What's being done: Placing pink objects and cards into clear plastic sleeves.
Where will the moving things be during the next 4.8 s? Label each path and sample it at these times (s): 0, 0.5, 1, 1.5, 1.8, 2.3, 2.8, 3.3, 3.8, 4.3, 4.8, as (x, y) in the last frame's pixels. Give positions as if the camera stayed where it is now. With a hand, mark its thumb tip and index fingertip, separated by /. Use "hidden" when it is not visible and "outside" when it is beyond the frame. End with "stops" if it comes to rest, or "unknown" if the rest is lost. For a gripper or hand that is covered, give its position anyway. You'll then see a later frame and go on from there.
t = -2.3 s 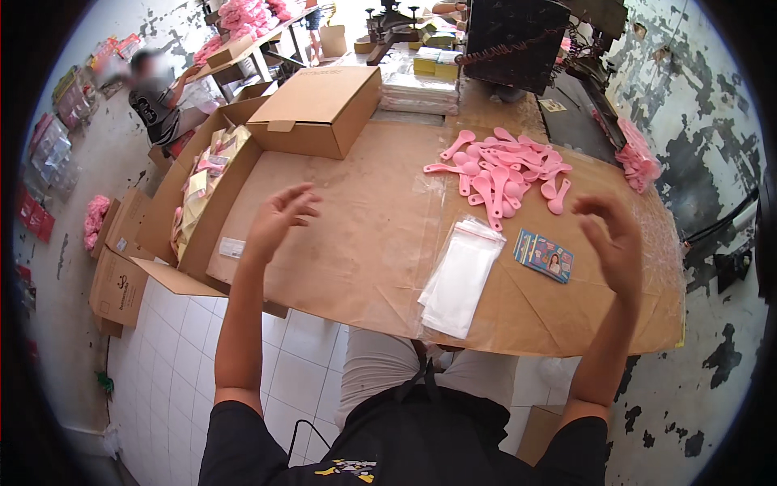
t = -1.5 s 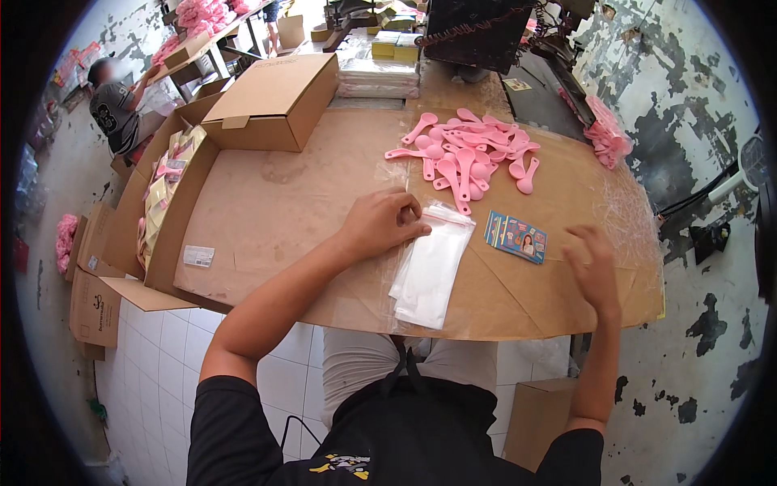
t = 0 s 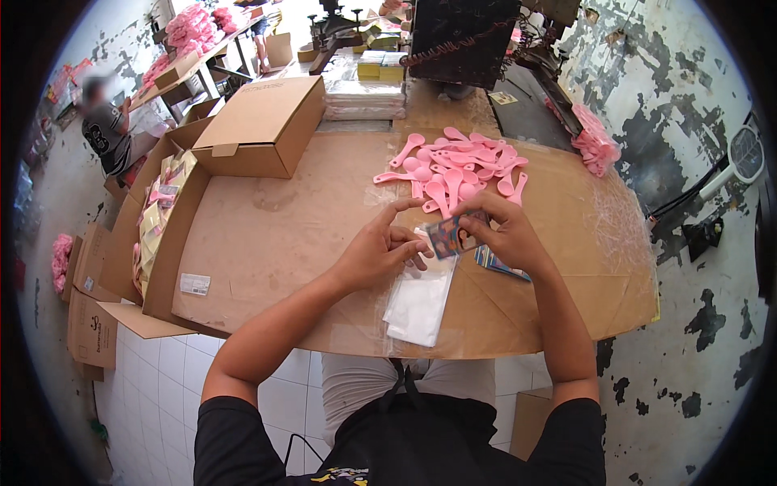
clear plastic sleeve: (410, 273) (404, 271) (403, 277) (407, 273) (422, 272) (423, 271) (423, 271) (423, 271) (425, 282) (430, 277) (426, 287)
blue picture card with yellow back: (455, 236) (422, 252) (410, 270) (413, 264) (428, 263) (430, 264) (429, 263) (431, 265) (434, 281) (455, 255) (437, 278)
pink plastic spoon: (518, 190) (518, 190) (518, 190) (542, 188) (472, 219) (477, 215) (473, 215) (453, 232) (431, 284) (450, 243) (413, 307)
left hand: (425, 246)/(421, 205) (416, 239)/(411, 195) (417, 250)/(419, 209) (420, 245)/(424, 224) (435, 243)/(440, 221) (435, 243)/(440, 224) (436, 243)/(440, 225) (436, 242)/(439, 223) (438, 248)/(447, 225) (448, 264)/(455, 218) (439, 245)/(445, 217)
right hand: (464, 222)/(460, 205) (445, 240)/(444, 221) (475, 218)/(471, 215) (533, 186)/(538, 178) (489, 199)/(488, 177) (490, 201)/(493, 175) (488, 202)/(493, 177) (472, 217)/(475, 192) (462, 252)/(454, 240) (482, 232)/(486, 223) (464, 225)/(465, 205)

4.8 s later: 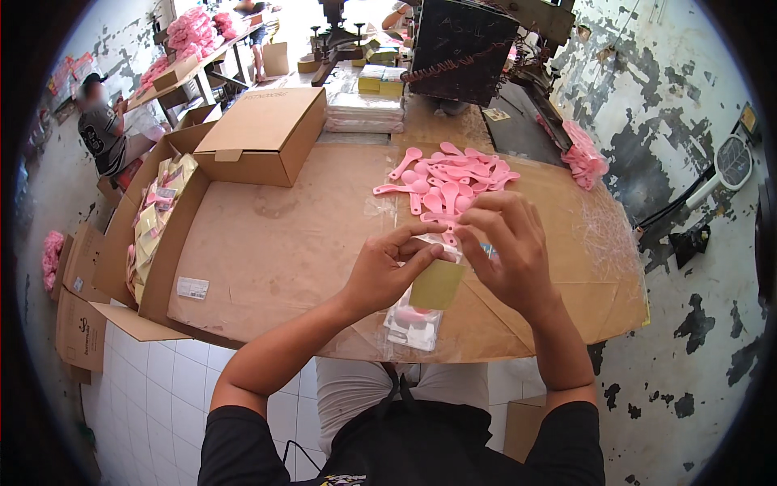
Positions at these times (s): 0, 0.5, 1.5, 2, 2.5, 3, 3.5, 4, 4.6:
clear plastic sleeve: (427, 292) (424, 295) (421, 285) (428, 283) (428, 285) (427, 286) (432, 288) (431, 288) (416, 271)
blue picture card with yellow back: (437, 284) (430, 284) (424, 270) (430, 266) (433, 266) (430, 268) (436, 270) (435, 270) (416, 251)
pink plastic spoon: (415, 311) (409, 308) (421, 295) (430, 293) (432, 294) (426, 294) (434, 297) (433, 299) (419, 285)
left hand: (439, 254)/(444, 227) (438, 263)/(438, 225) (421, 232)/(427, 224) (419, 231)/(422, 235) (421, 236)/(429, 230) (419, 242)/(426, 234) (417, 244)/(427, 239) (418, 245)/(428, 239) (396, 243)/(396, 214)
right hand: (464, 233)/(466, 214) (448, 229)/(447, 210) (611, 231)/(609, 234) (575, 230)/(571, 221) (441, 247)/(437, 232) (450, 242)/(445, 236) (460, 243)/(449, 238) (455, 252)/(447, 240) (461, 241)/(457, 218)

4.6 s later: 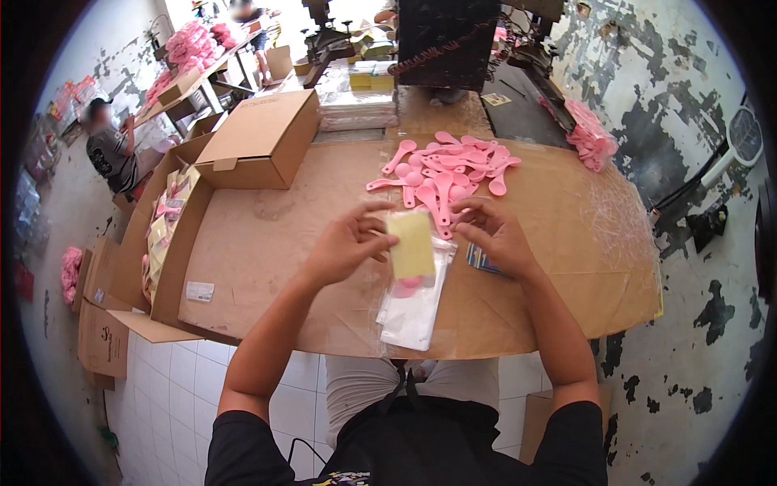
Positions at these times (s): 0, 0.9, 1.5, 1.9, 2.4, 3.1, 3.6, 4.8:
clear plastic sleeve: (413, 310) (413, 310) (413, 310) (417, 281) (416, 285) (415, 282) (412, 283) (402, 290)
left hand: (388, 237)/(389, 208) (303, 231)/(304, 222) (410, 263)/(389, 255) (407, 258)/(394, 254) (407, 256)/(402, 247) (407, 257)/(406, 245) (406, 259)/(405, 245) (412, 255)/(413, 245)
right hand: (457, 233)/(452, 208) (679, 237)/(680, 240) (632, 231)/(630, 208) (568, 239)/(566, 233) (629, 233)/(624, 252) (616, 217)/(604, 212) (621, 218)/(619, 222) (579, 210)/(573, 185)

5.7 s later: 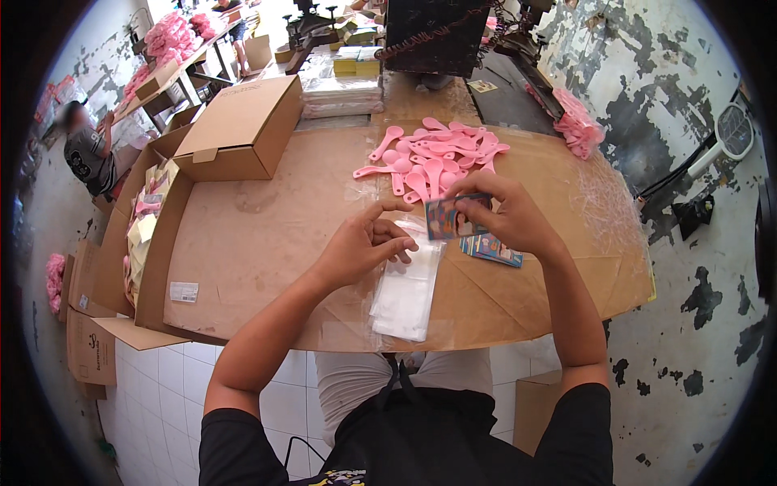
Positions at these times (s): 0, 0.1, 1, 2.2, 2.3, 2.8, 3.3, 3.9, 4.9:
clear plastic sleeve: (402, 277) (401, 277) (390, 273) (393, 267) (390, 269) (389, 260) (391, 262) (394, 271) (395, 276)
blue picture card with yellow back: (456, 217) (444, 235) (430, 236) (406, 248) (402, 251) (396, 248) (395, 249) (403, 256) (401, 265)
pink plastic spoon: (488, 164) (488, 164) (488, 164) (488, 164) (488, 164) (492, 165) (494, 180) (451, 205) (395, 275)
right hand: (461, 209)/(453, 197) (450, 218)/(439, 209) (434, 222)/(426, 211) (425, 237)/(422, 222) (424, 239)/(420, 227) (499, 167)/(490, 157) (502, 185)/(505, 174) (457, 183)/(452, 174) (437, 222)/(425, 210)

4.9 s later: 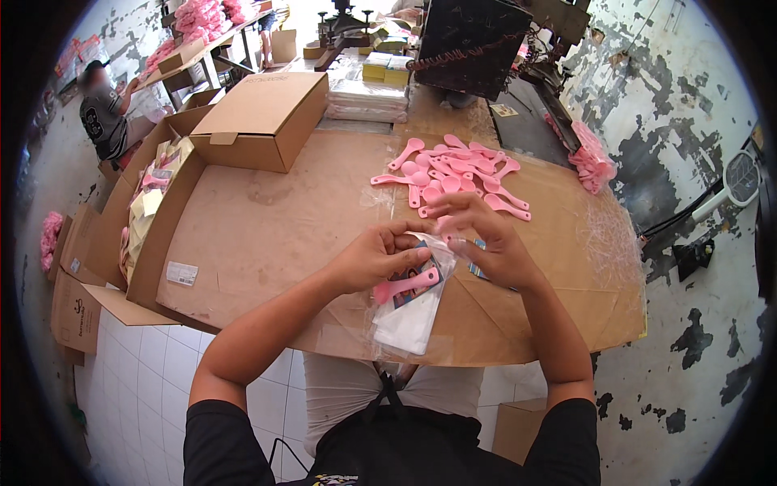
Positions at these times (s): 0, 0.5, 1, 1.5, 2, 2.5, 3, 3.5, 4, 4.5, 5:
clear plastic sleeve: (403, 287) (419, 272) (413, 291) (408, 291) (414, 274) (406, 276) (408, 284) (406, 281) (421, 280) stops
blue picture card with yellow back: (410, 277) (442, 247) (420, 272) (418, 270) (419, 254) (410, 256) (412, 264) (410, 259) (428, 253) (432, 258) (431, 261)
pink plastic spoon: (407, 286) (440, 245) (398, 304) (393, 297) (413, 288) (406, 286) (406, 293) (406, 291) (426, 282) (424, 292) (425, 293)
left hand: (425, 251)/(435, 233) (432, 255)/(443, 215) (424, 232)/(435, 213) (420, 241)/(427, 206) (405, 212)/(409, 182) (403, 214)/(404, 190) (408, 222)/(411, 200) (406, 225)/(410, 202) (411, 225)/(421, 217) (411, 232)/(421, 221) (412, 236)/(421, 226)
right hand: (455, 239)/(444, 225) (466, 224)/(465, 216) (457, 208)/(460, 195) (442, 213)/(443, 195) (615, 217)/(613, 208) (523, 237)/(524, 231) (634, 227)/(636, 208) (538, 240)/(539, 212) (444, 236)/(437, 220) (454, 234)/(445, 226) (452, 242)/(443, 233)

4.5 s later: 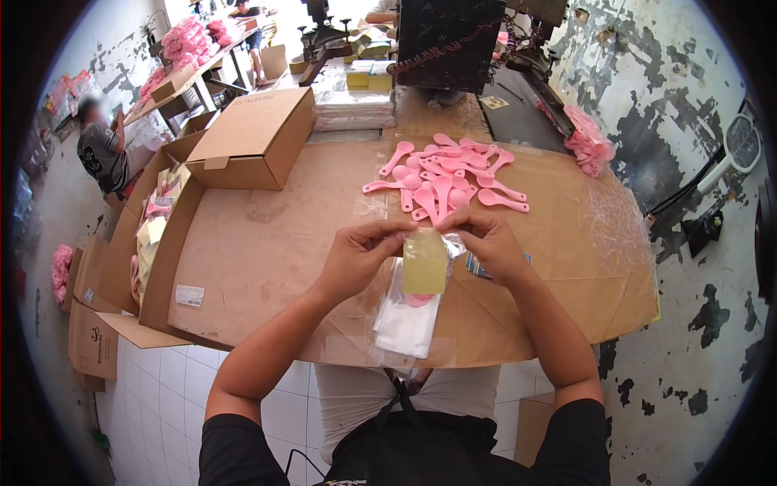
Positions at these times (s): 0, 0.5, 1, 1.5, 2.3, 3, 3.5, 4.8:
clear plastic sleeve: (421, 284) (421, 288) (422, 278) (149, 175) hidden hidden hidden hidden
blue picture card with yellow back: (425, 261) (425, 265) (426, 255) (148, 177) hidden hidden hidden hidden
pink plastic spoon: (419, 296) (421, 297) (423, 289) (157, 151) hidden hidden hidden hidden
clear plastic sleeve: hidden hidden (406, 322) (406, 298) (408, 294) (403, 296) (407, 295) (403, 286)
blue picture card with yellow back: (507, 268) (507, 268) (507, 268) (507, 268) (507, 268) (487, 228) (457, 247) (406, 276)
left hand: (403, 237)/(413, 225) (405, 241)/(414, 230) (405, 242)/(411, 223) (188, 189)/(201, 171) (407, 243)/(409, 245) (415, 251)/(425, 231) (421, 264)/(427, 224) (419, 260)/(421, 224)
right hand: (448, 234)/(438, 228) (447, 243)/(437, 235) (444, 248)/(434, 220) (437, 263)/(433, 251) (473, 249)/(481, 236) (490, 222)/(489, 210) (459, 235)/(460, 225) (458, 237)/(452, 235)

